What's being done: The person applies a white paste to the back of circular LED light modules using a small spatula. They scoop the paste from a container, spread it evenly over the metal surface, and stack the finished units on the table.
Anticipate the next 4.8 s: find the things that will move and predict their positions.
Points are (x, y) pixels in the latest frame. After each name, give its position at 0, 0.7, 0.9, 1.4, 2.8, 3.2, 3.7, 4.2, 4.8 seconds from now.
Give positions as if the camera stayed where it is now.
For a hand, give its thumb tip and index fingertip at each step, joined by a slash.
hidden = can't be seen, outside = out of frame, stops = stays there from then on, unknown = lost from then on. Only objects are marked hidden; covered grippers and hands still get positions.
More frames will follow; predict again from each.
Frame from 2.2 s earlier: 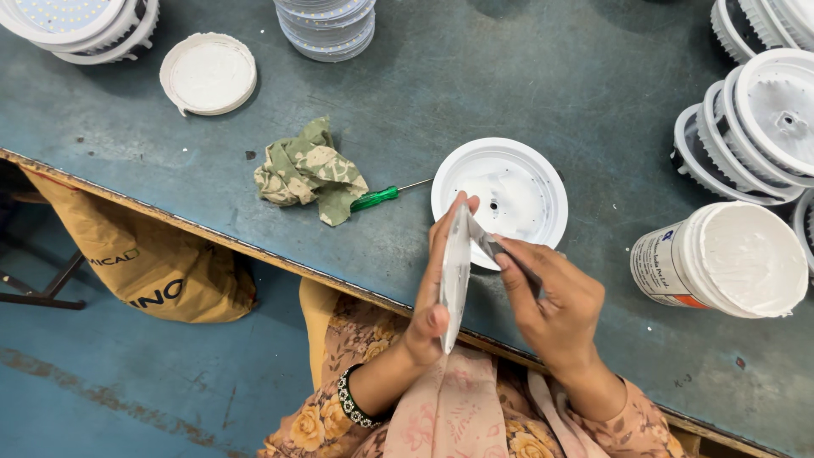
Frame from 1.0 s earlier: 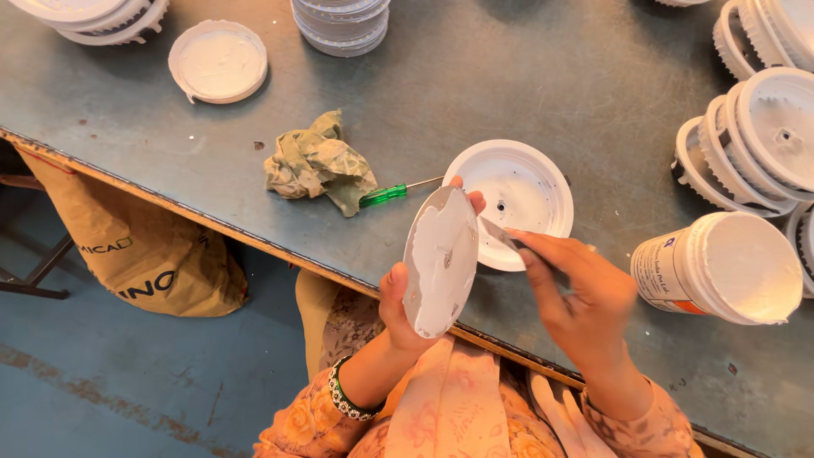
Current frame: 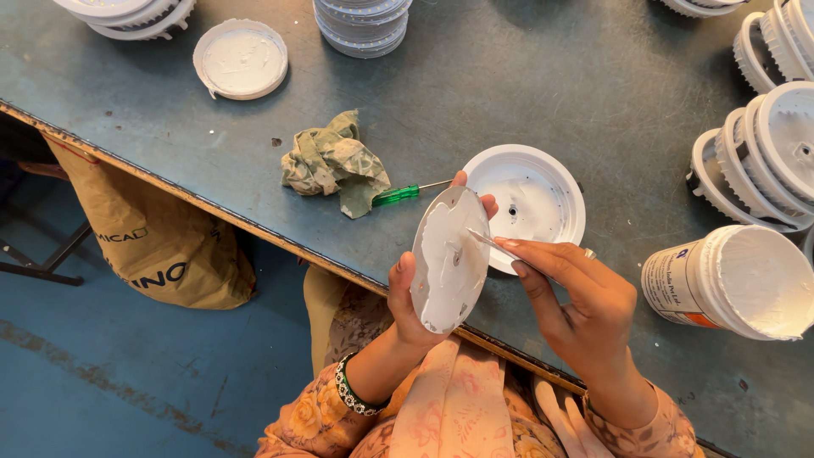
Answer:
round LED module plate: (452, 260) (453, 256) (451, 257) (449, 259) (470, 265) (468, 266) (465, 264) stops
small flat metal spatula: (493, 244) (494, 242) (482, 246) (456, 272) (486, 247) (475, 251) (462, 258) (460, 266) (465, 289)
left hand: (401, 255)/(459, 181) (383, 216)/(469, 181) (389, 236)/(461, 180) (386, 225)/(460, 182) (453, 281)/(462, 188) (440, 265)/(465, 188) (419, 246)/(457, 190) (415, 238)/(456, 190) (414, 231)/(448, 186)
right hand: (516, 260)/(513, 242) (508, 266)/(508, 251) (504, 268)/(501, 254) (489, 298)/(475, 281) (506, 264)/(509, 244) (491, 278)/(491, 261) (483, 288)/(479, 270) (481, 296)/(477, 278) (487, 322)/(484, 305)

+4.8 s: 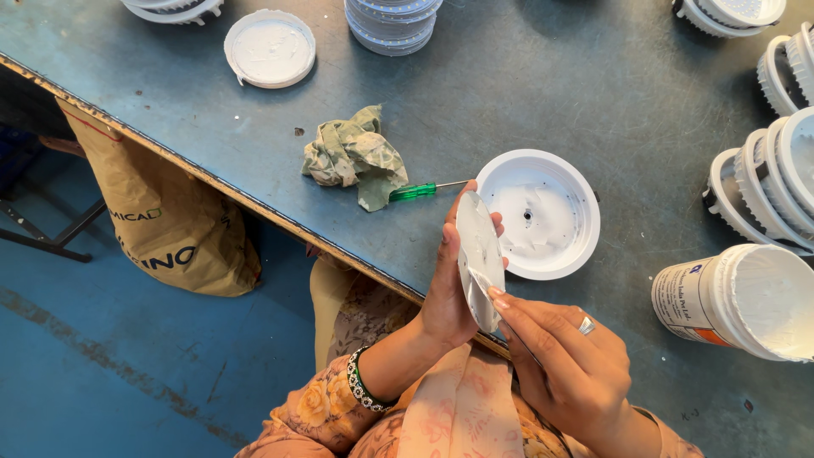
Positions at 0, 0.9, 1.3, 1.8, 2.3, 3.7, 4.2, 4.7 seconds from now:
round LED module plate: (481, 261) (464, 249) (505, 250) (629, 201) (623, 192) outside (74, 46) (107, 32)
small flat metal spatula: (486, 286) (529, 302) (550, 290) (642, 297) (618, 301) hidden hidden hidden
white round lamp housing: (534, 214) (534, 214) (534, 214) (534, 214) (563, 209) outside (74, 50) (104, 31)
left hand: (438, 226)/(471, 186) (398, 195)/(479, 178) (410, 203)/(505, 173) (589, 251)/(608, 181) (582, 286)/(584, 222) outside (121, 95)/(115, 88) (172, 73)/(158, 61)
right hand: (506, 320)/(506, 303) (561, 331)/(562, 310) (577, 312)/(580, 293) (673, 303)/(667, 292) (652, 301)/(641, 288) unknown

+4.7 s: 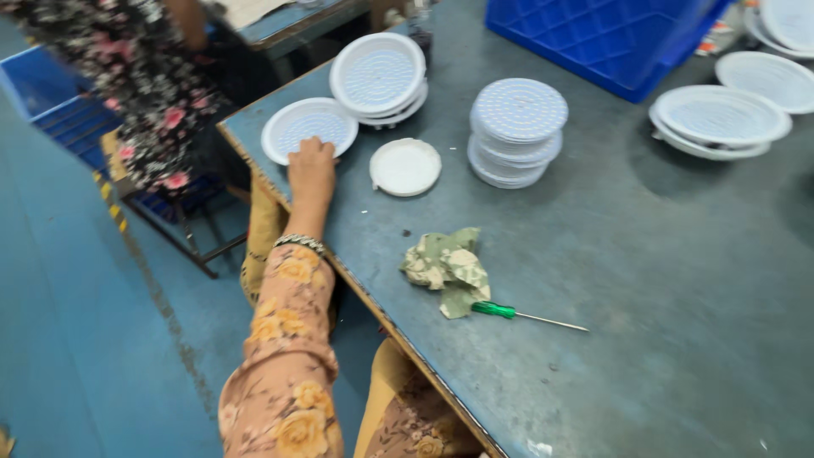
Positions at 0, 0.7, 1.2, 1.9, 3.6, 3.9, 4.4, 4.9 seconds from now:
round LED module plate: (312, 134) (374, 147) stops
small flat metal spatula: hidden outside outside outside outside outside (602, 451) outside
white round lamp housing: (309, 131) (374, 144) stops
white round lamp housing: outside outside outside outside (611, 411) stops
stack of white lamp housings: outside outside outside (795, 354) (772, 345) stops
left hand: (339, 160)/(333, 152) (491, 179)/(483, 177) outside (762, 376)/(803, 358) (523, 339)/(539, 314) (471, 312)/(469, 279) (476, 291)/(470, 274) (487, 300)/(479, 277)

